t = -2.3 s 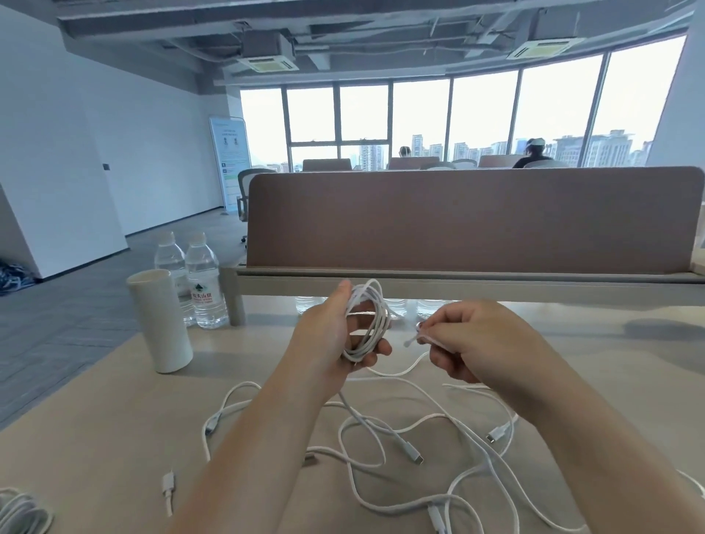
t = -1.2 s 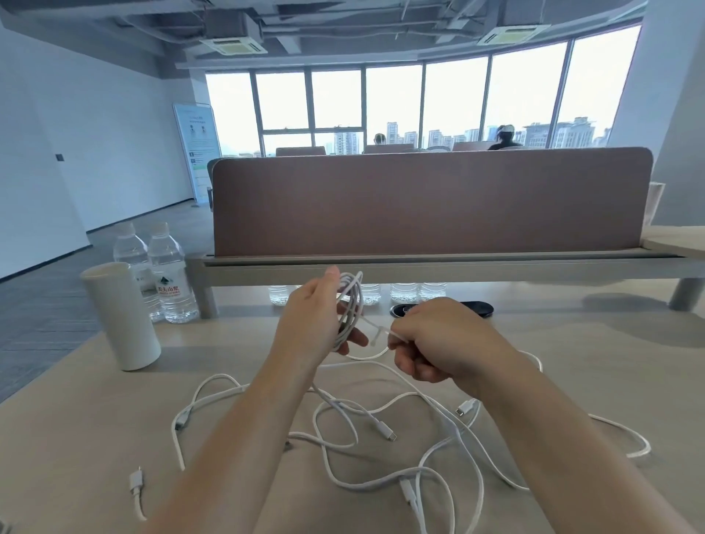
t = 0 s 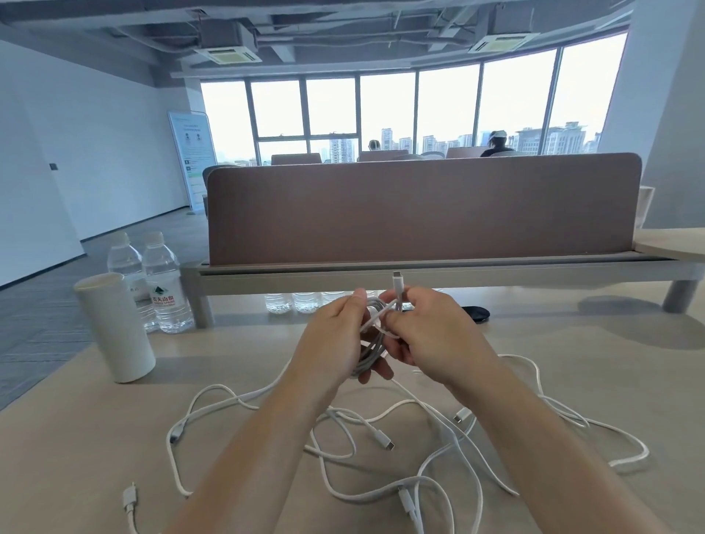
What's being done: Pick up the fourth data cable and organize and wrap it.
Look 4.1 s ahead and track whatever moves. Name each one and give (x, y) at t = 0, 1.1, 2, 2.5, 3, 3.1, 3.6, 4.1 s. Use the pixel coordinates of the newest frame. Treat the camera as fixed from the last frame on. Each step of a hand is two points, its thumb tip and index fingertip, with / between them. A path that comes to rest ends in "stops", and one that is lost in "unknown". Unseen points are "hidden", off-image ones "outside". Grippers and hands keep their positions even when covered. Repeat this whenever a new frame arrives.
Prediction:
coiled white data cable: (372, 334) (374, 338) (371, 329) (369, 327) (369, 319) (365, 318) (366, 319) (381, 327)
white zip tie: (382, 327) (395, 339) (373, 320) (375, 324) (358, 315) (353, 313) (349, 300) (356, 291)
left hand: (361, 291)/(382, 322) (365, 301)/(369, 329) (361, 295)/(366, 327) (356, 292)/(361, 326) (351, 288)/(371, 310) (346, 288)/(367, 308) (356, 289)/(370, 319) (374, 298)/(387, 326)
right hand: (389, 313)/(376, 308) (400, 305)/(408, 341) (382, 315)/(386, 308) (377, 319)/(379, 335) (373, 335)/(384, 318) (375, 342)/(380, 336) (378, 336)/(371, 350) (380, 335)/(382, 345)

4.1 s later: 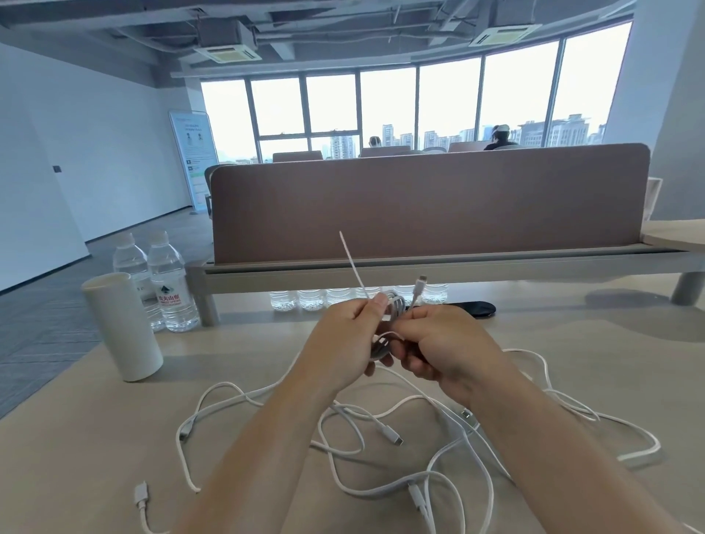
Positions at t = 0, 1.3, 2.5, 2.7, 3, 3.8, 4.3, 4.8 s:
coiled white data cable: (388, 323) (382, 326) (378, 328) (373, 328) (366, 324) (364, 320) (380, 328) (393, 334)
white zip tie: (362, 287) (374, 286) (380, 313) (393, 325) (392, 331) (369, 321) (385, 336) (388, 348)
left hand: (381, 293)/(394, 322) (374, 295)/(389, 318) (369, 300)/(383, 326) (367, 299)/(373, 331) (360, 297)/(361, 334) (352, 294)/(374, 311) (370, 306)/(388, 332) (389, 315)/(406, 337)
right hand: (387, 331)/(389, 341) (384, 332)/(389, 335) (379, 324)/(385, 331) (372, 326)/(379, 339) (384, 287)/(386, 342) (381, 335)/(384, 342) (398, 354)/(400, 364) (409, 377)/(423, 376)

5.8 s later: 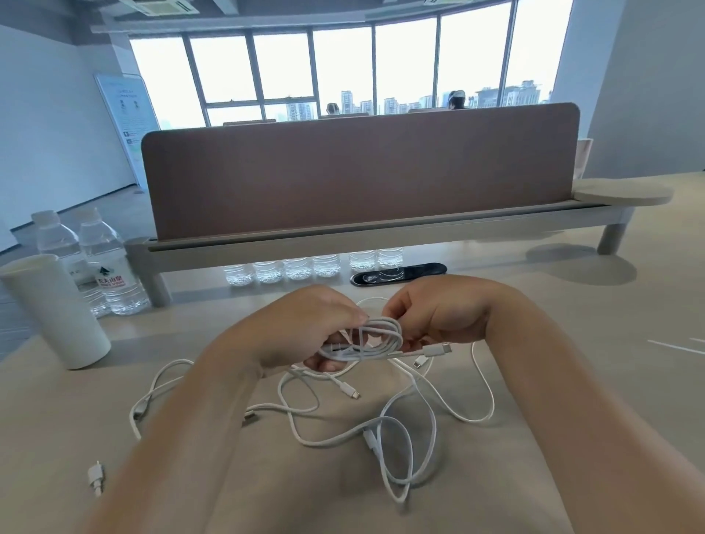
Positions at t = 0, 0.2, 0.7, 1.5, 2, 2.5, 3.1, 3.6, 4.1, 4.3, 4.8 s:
coiled white data cable: (367, 340) (364, 344) (361, 351) (313, 303) (319, 293) (323, 293) (326, 298) (331, 311) (325, 303) (324, 303) (315, 298)
white zip tie: (369, 302) (366, 303) (355, 319) (304, 266) (303, 260) (309, 263) (317, 268) (337, 284) (334, 278) (333, 277) (327, 273)
left hand: (361, 318)/(361, 347) (356, 324)/(350, 353) (364, 330)/(370, 367) (319, 292)/(333, 295) (324, 269)/(336, 281) (326, 272)/(340, 286) (326, 271)/(341, 286) (338, 284)/(351, 285) (328, 284)/(330, 267) (327, 280)/(333, 268) (324, 268)/(323, 271)
right hand: (390, 349)/(381, 351) (383, 340)/(382, 339) (355, 316)/(358, 320) (325, 290)/(319, 289) (339, 261)/(324, 266) (337, 257)/(330, 266) (336, 262)/(332, 272) (339, 274)/(341, 282) (341, 270)/(342, 277) (341, 269)/(342, 278) (336, 270)/(338, 279)

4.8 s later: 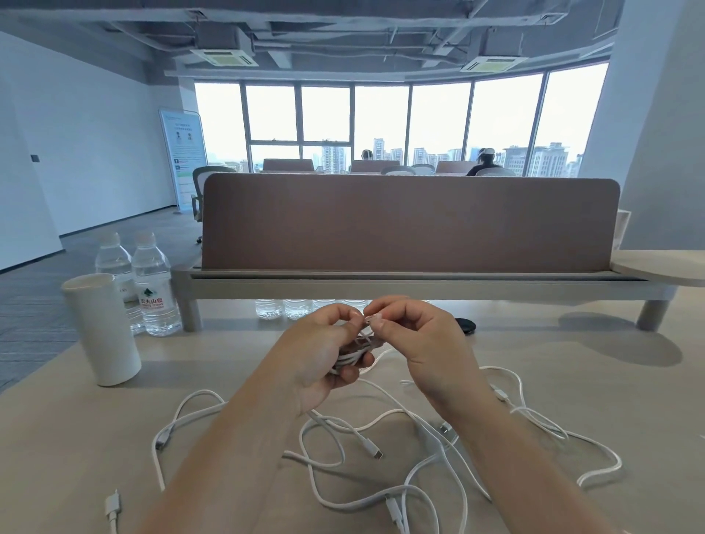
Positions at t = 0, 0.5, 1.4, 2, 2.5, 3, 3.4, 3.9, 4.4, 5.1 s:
coiled white data cable: (352, 349) (347, 339) (345, 341) (355, 347) (354, 347) (357, 307) (360, 311) (357, 310) (358, 315) (355, 318)
left hand: (363, 319)/(364, 323) (354, 311)/(356, 318) (353, 310)/(357, 319) (361, 317)/(364, 327) (367, 314)/(364, 327) (355, 302)/(362, 307) (363, 309)/(369, 306) (356, 312)/(350, 326) (363, 323)/(359, 320) (359, 324)/(357, 331)
right hand: (375, 323)/(377, 333) (373, 320)/(366, 324) (370, 320)/(364, 327) (370, 328)/(371, 341) (380, 329)/(373, 348) (382, 332)/(375, 349) (378, 338)/(368, 348) (382, 343)/(368, 351) (372, 342)/(372, 353) (371, 344)/(368, 363)

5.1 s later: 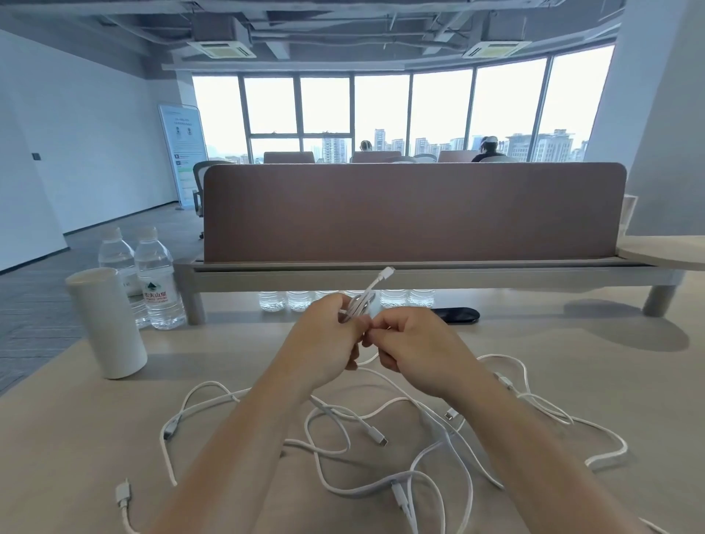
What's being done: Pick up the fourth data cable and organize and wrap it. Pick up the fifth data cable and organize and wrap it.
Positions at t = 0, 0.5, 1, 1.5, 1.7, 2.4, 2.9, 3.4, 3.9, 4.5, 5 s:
coiled white data cable: (358, 306) (356, 307) (347, 312) (190, 388) (96, 436) outside outside outside outside stops
white zip tie: (368, 320) (367, 331) (347, 337) (182, 400) (135, 446) outside outside outside outside stops
long white data cable: (369, 361) (369, 361) (369, 361) (369, 361) (369, 361) (369, 361) (369, 361) (369, 361) (369, 361) (369, 361) (389, 348)
left hand: (362, 313)/(360, 321) (354, 312)/(359, 318) (339, 320)/(347, 325) (177, 400)/(182, 384) (78, 460)/(74, 442) outside outside outside (55, 460)/(82, 472) (330, 406)/(341, 416) (346, 388)/(354, 402)
right hand: (375, 333)/(372, 352) (382, 342)/(378, 359) (355, 339)/(353, 354) (193, 390)/(192, 418) (72, 450)/(66, 484) outside outside outside (140, 448)/(160, 457) (441, 443)/(449, 457) (456, 417)/(434, 403)

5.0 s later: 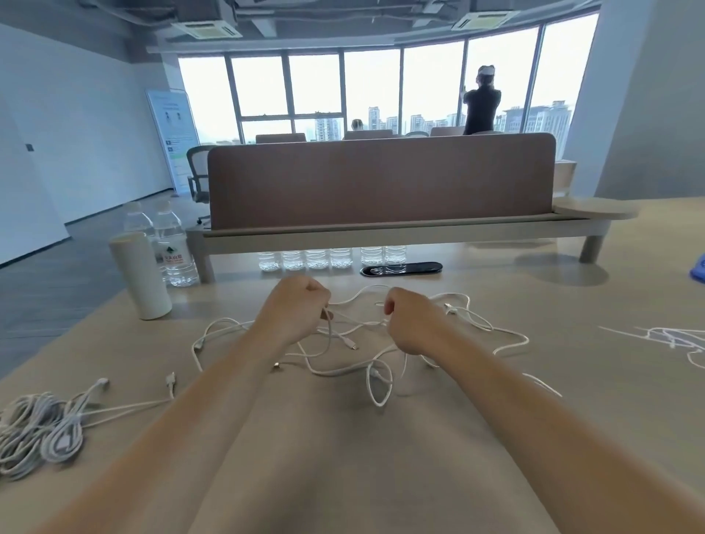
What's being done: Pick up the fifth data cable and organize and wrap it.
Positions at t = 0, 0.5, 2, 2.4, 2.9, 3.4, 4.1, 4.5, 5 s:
long white data cable: (363, 290) (350, 248) (305, 254) (317, 237) (351, 188) (348, 175) (359, 358) (357, 417) (354, 432)
left hand: (321, 296)/(327, 305) (294, 269)/(313, 257) (286, 365)/(291, 364) (265, 305)/(270, 307) (312, 322)/(322, 323) (373, 278)/(369, 277) (257, 363)/(265, 378) (258, 387)/(271, 364) (259, 343)/(257, 341)
right hand: (402, 320)/(387, 313) (401, 266)/(380, 264) (336, 265)/(338, 289) (350, 244)/(346, 263) (390, 195)/(382, 221) (393, 205)/(386, 232) (456, 267)/(427, 264) (404, 283)/(408, 286) (421, 291)/(399, 286)

